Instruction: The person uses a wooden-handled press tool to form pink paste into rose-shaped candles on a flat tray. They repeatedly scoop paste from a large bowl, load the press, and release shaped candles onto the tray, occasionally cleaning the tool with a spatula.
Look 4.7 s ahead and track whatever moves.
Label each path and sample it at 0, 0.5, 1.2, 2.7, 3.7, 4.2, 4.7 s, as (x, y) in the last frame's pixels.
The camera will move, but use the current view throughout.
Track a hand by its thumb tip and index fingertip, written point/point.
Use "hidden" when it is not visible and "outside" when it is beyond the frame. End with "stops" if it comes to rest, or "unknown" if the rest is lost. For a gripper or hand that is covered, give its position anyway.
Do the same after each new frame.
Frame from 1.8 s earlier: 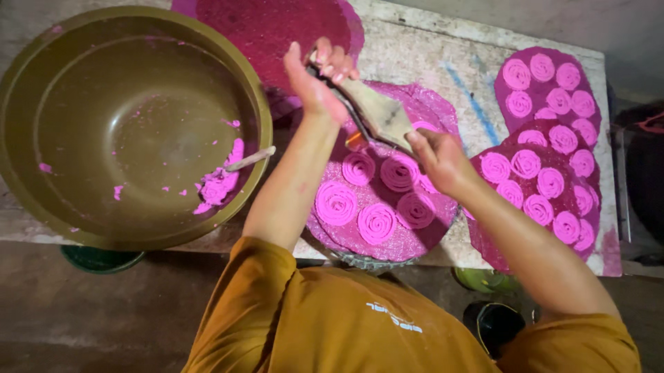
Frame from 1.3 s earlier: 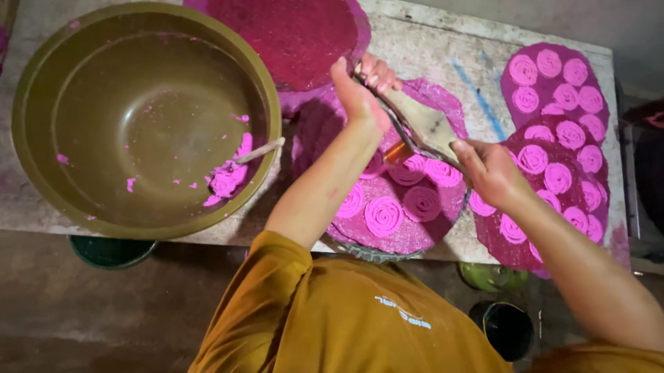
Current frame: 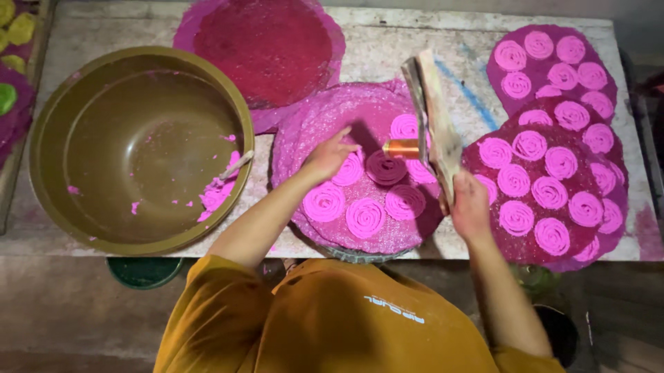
wooden press with copper nozzle: (434, 130) (502, 167) (520, 171) (150, 327) (44, 208) (25, 217) (33, 206)
small spatula: (230, 171) (230, 171) (230, 171) (230, 171) (234, 143) (240, 171) (223, 212)
round pink sheet with paste roses: (363, 174) (363, 174) (367, 161) (318, 192) stops
round tray stacked with pink sheets: (361, 178) (361, 178) (365, 166) (313, 203) stops
left hand: (344, 153)/(346, 129) (344, 156)/(359, 146) (302, 125)/(301, 101) (159, 275)/(175, 260) (76, 230)/(75, 226) (60, 236)/(45, 230) (73, 224)/(68, 221)
right hand: (460, 174)/(440, 185) (514, 216)/(481, 219) (527, 226)/(493, 213) outside/(165, 361) (227, 150)/(230, 146) (236, 169)/(242, 169) (202, 225)/(197, 218)

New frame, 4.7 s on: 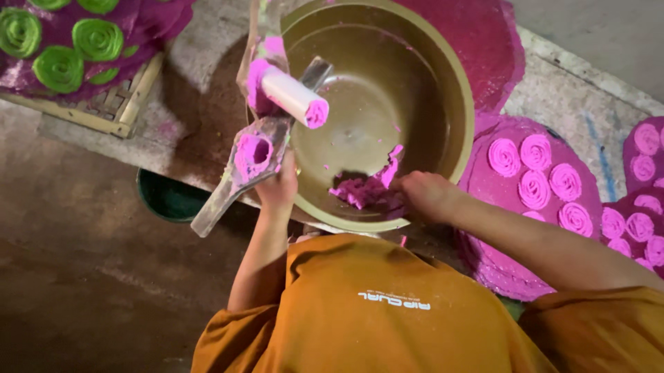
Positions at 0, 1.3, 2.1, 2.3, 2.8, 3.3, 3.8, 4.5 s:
wooden press with copper nozzle: (261, 119) (269, 107) (329, 135) (351, 136) (341, 131) (334, 134) (329, 124) (299, 82)
small spatula: (386, 191) (402, 181) (371, 162) (361, 157) (350, 154) (366, 153) (362, 141) (336, 96)
left hand: (286, 153)/(287, 149) (291, 128)/(284, 114) (330, 165)/(327, 137) (341, 172)/(341, 120) (341, 160)/(329, 109) (327, 154)/(314, 95) (313, 138)/(296, 85) (315, 102)/(298, 76)
right hand: (404, 205)/(393, 194) (430, 191)/(414, 177) (465, 191)/(434, 161) (399, 180)/(386, 161) (388, 181)/(382, 163) (450, 192)/(415, 156) (476, 181)/(441, 142) (389, 160)/(381, 116)

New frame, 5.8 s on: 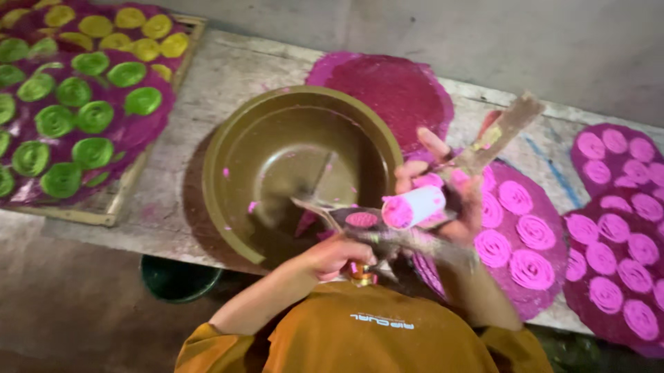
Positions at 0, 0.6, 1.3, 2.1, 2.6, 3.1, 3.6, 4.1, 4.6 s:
wooden press with copper nozzle: (420, 207) (462, 255) (623, 220) (548, 219) (521, 205) (531, 194) (531, 192) (528, 180) (547, 177)
round pink sheet with paste roses: (503, 238) (503, 238) (501, 226) (521, 224) stops
round tray stacked with pink sheets: (496, 243) (496, 243) (493, 232) (514, 230) stops
left hand: (372, 258)/(384, 251) (452, 274)/(472, 263) (436, 189)/(431, 166) (505, 149)/(541, 136) (464, 148)/(478, 150) (471, 133)/(487, 137) (475, 127)/(491, 134) (476, 117)/(492, 123) (494, 114)/(510, 120)
right hand: (476, 178)/(434, 138) (500, 285)/(527, 238) (650, 282)/(586, 247) (597, 248)/(553, 277) (557, 230)/(543, 264) (578, 223)/(559, 253) (574, 225)/(557, 254) (567, 213)/(553, 242) (588, 204)/(577, 231)

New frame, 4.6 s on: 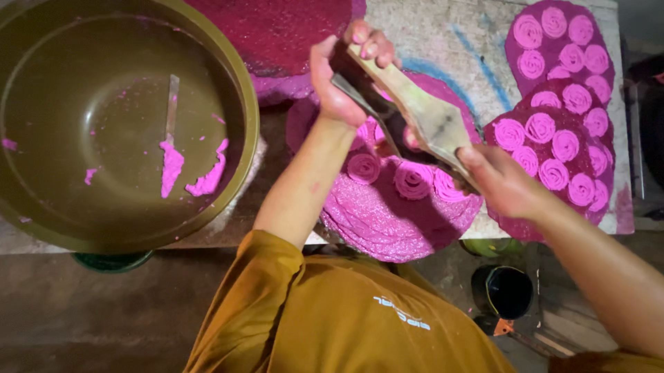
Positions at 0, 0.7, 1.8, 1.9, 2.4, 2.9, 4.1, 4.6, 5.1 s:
wooden press with copper nozzle: (415, 122) (448, 141) (527, 194) (526, 197) (528, 205) (520, 212) (507, 195) (497, 188) (482, 188)
left hand: (332, 37)/(355, 45) (370, 51)/(400, 58) (374, 158)/(387, 149) (361, 164)/(379, 150) (374, 152)/(376, 144) (363, 159)/(363, 149) (182, 171)/(194, 169) (187, 184)/(187, 166) (316, 203)/(293, 168)
right hand: (465, 150)/(458, 176) (501, 174)/(488, 206) (561, 250)/(497, 222) (557, 253)/(495, 223) (550, 260)/(488, 226) (536, 268)/(478, 237) (525, 247)/(473, 217) (518, 243)/(467, 222) (512, 238)/(453, 224)

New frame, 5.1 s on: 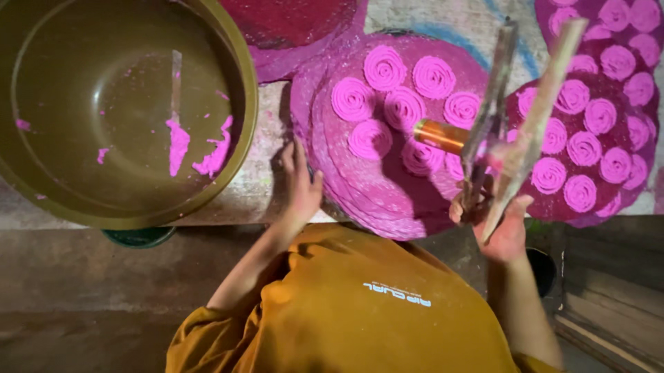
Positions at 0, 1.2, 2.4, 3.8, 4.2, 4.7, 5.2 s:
wooden press with copper nozzle: (500, 145) (368, 127) (364, 128) (427, 114) (441, 85) (473, 141) (503, 158)
round pink sheet with paste roses: (410, 130) (383, 141) (383, 141) (383, 141) (383, 141) (388, 149) (417, 149)
round tray stacked with pink sheets: (403, 137) (384, 142) (384, 142) (384, 142) (384, 142) (384, 149) (415, 142)
left hand: (324, 172)/(297, 136) (248, 65)/(281, 88) (240, 56)/(277, 80) (373, 146)/(394, 125) (349, 117)/(350, 98) (319, 163)/(326, 147) (310, 183)/(321, 174)
right hand: (534, 198)/(469, 187) (406, 155)/(404, 142) (414, 156)/(408, 163) (473, 162)/(462, 165) (478, 139)/(463, 149) (497, 203)/(456, 194) (513, 215)/(471, 205)

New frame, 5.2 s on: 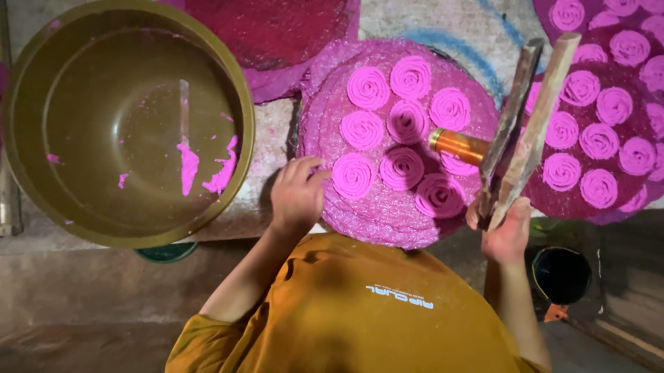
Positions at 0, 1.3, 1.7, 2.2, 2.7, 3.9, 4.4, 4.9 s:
wooden press with copper nozzle: (517, 145) outside outside outside outside outside outside (318, 116)
round pink sheet with paste roses: (405, 143) (405, 143) (405, 143) (445, 107) (470, 111) outside hidden hidden
left hand: (319, 182)/(329, 172) (285, 210)/(292, 192) (347, 134)/(345, 116) (364, 107)/(351, 99) (392, 94)/(378, 93) (444, 36)/(434, 23) (391, 191)/(390, 173) (327, 177)/(299, 111)
right hand: (530, 200)/(485, 194) (525, 193)/(537, 183) (591, 159)/(588, 145) (535, 60)/(542, 54) (556, 53)/(562, 49) outside outside (401, 145)/(358, 108)

